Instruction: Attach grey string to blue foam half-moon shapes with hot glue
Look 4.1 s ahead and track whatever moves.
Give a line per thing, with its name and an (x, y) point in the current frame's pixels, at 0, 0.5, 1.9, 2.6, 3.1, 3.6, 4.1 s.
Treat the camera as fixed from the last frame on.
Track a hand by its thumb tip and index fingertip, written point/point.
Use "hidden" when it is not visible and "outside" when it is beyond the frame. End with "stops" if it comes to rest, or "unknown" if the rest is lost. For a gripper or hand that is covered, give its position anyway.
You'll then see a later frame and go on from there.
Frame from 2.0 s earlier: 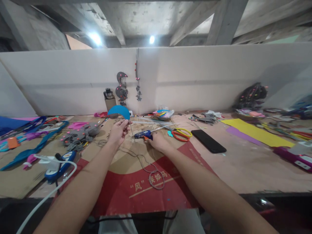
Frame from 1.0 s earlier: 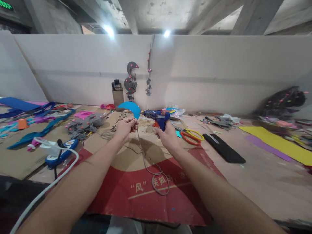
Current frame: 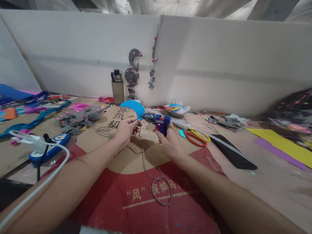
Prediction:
blue foam half-moon: (134, 105) (135, 106) (128, 102) (137, 100) (139, 102) stops
blue hot glue gun: (160, 121) (158, 122) hidden (146, 131) stops
left hand: (142, 119)/(141, 124) (142, 120)/(141, 124) (137, 115)/(136, 118) (140, 117)/(141, 119) (144, 119)/(144, 121) (146, 119)/(146, 122) (147, 120)/(146, 122)

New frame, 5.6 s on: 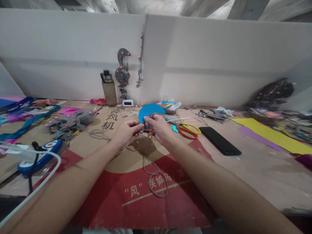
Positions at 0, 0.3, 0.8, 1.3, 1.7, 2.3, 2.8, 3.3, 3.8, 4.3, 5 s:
blue foam half-moon: (151, 109) (149, 108) (141, 104) (136, 97) (138, 104) (135, 109) (136, 108) (136, 108) (135, 106) (136, 103) (143, 108)
blue hot glue gun: (147, 129) (147, 129) (147, 129) (147, 129) (154, 122) (156, 109) (148, 115) (148, 116) (148, 116) (151, 123) (141, 128)
grey string: (144, 163) (144, 163) (147, 161) (144, 160) (142, 162) (141, 162) (140, 161) (140, 160) (140, 161) (138, 160) (143, 161)
left hand: (145, 125)/(143, 127) (142, 120)/(141, 122) (132, 115)/(132, 116) (126, 110)/(128, 112) (128, 112)/(129, 113) (128, 115)/(128, 117) (132, 117)/(132, 120) (133, 116)/(132, 120) (130, 114)/(130, 117) (127, 112)/(128, 114) (133, 115)/(133, 116)
right hand: (144, 116)/(149, 120) (142, 118)/(144, 118) (139, 124)/(139, 127) (151, 121)/(151, 126) (155, 130)/(156, 128) (152, 119)/(153, 113) (147, 125)/(147, 114) (148, 126)/(148, 116) (148, 125)/(148, 116) (151, 128)/(153, 128) (136, 116)/(137, 118)

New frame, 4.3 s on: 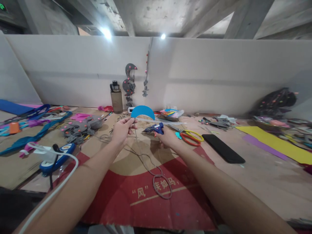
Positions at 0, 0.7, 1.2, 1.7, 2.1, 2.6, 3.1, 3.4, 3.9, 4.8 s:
blue foam half-moon: (143, 110) (149, 116) (154, 115) (155, 116) (139, 117) (138, 111) (133, 109) (126, 107) (131, 107) (129, 110)
blue hot glue gun: (156, 129) (147, 133) (147, 133) (147, 133) (147, 133) (147, 133) (147, 133) (147, 133) (156, 134) (154, 119)
grey string: (145, 163) (149, 165) (149, 166) (149, 165) (150, 164) (150, 165) (154, 165) (151, 162) stops
left hand: (136, 119)/(136, 120) (140, 122)/(140, 122) (144, 123)/(144, 124) (145, 123)/(144, 127) (146, 124)/(143, 127) (146, 124)/(144, 126) (139, 120)/(139, 121) (134, 118)/(134, 120) (139, 120)/(137, 123) (137, 122)/(135, 125)
right hand: (156, 134)/(158, 134) (143, 123)/(144, 124) (147, 122)/(146, 123) (146, 124)/(148, 126) (145, 124)/(148, 120) (147, 123)/(152, 120) unknown

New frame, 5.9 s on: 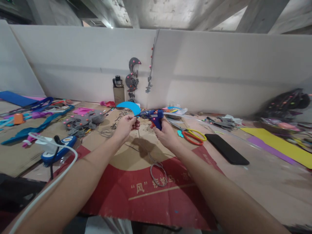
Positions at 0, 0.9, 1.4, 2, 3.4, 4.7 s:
blue foam half-moon: (130, 105) (130, 103) (138, 104) (142, 105) (158, 115) (159, 113)
blue hot glue gun: (155, 116) (156, 124) (155, 126) (153, 128) stops
grey string: (150, 157) (150, 157) (154, 162) stops
left hand: (138, 117)/(136, 120) (138, 116)/(138, 118) (144, 120)/(144, 120) (148, 121)/(148, 123) (151, 131)/(153, 133) (149, 121)/(149, 123)
right hand: (155, 126)/(153, 122) (157, 131)/(160, 129) (145, 123)/(147, 122) (153, 119)/(152, 123) (154, 124)/(156, 126) (153, 122)/(152, 125)

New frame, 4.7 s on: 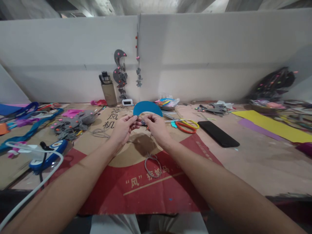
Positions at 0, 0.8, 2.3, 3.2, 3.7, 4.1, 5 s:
blue foam half-moon: (148, 107) (133, 100) (134, 104) (132, 103) (132, 103) (134, 103) (135, 104)
blue hot glue gun: (144, 124) (149, 124) (143, 112) stops
grey string: (148, 155) (143, 152) stops
left hand: (138, 116)/(139, 118) (126, 109)/(127, 113) (130, 113)/(129, 117) (127, 112)/(128, 115) (127, 112)/(128, 115) (130, 113)/(129, 116) (130, 112)/(130, 117)
right hand: (143, 117)/(143, 120) (150, 129)/(153, 128) (142, 121)/(142, 114) stops

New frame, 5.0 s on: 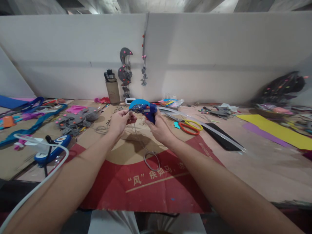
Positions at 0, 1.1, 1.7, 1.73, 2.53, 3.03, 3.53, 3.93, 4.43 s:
blue foam half-moon: (139, 102) (137, 101) (133, 98) (133, 98) (145, 107) (151, 104) (154, 103) (156, 104) (153, 109)
blue hot glue gun: (148, 110) (149, 109) (152, 111) (153, 111) (161, 121) hidden hidden hidden hidden
left hand: (134, 111)/(133, 115) (132, 110)/(132, 113) (126, 107)/(127, 110) (126, 107)/(127, 110) (138, 111)/(138, 111) (141, 112)/(142, 114) (142, 112)/(143, 115) (144, 112)/(144, 117) (145, 118)/(142, 123)
right hand: (146, 119)/(146, 111) (147, 119)/(147, 110) (151, 121)/(151, 119) (151, 121)/(151, 120) (142, 118)/(144, 115) (144, 113)/(143, 114) (147, 111)/(147, 113) (147, 112)/(146, 114) (146, 115)/(148, 115)

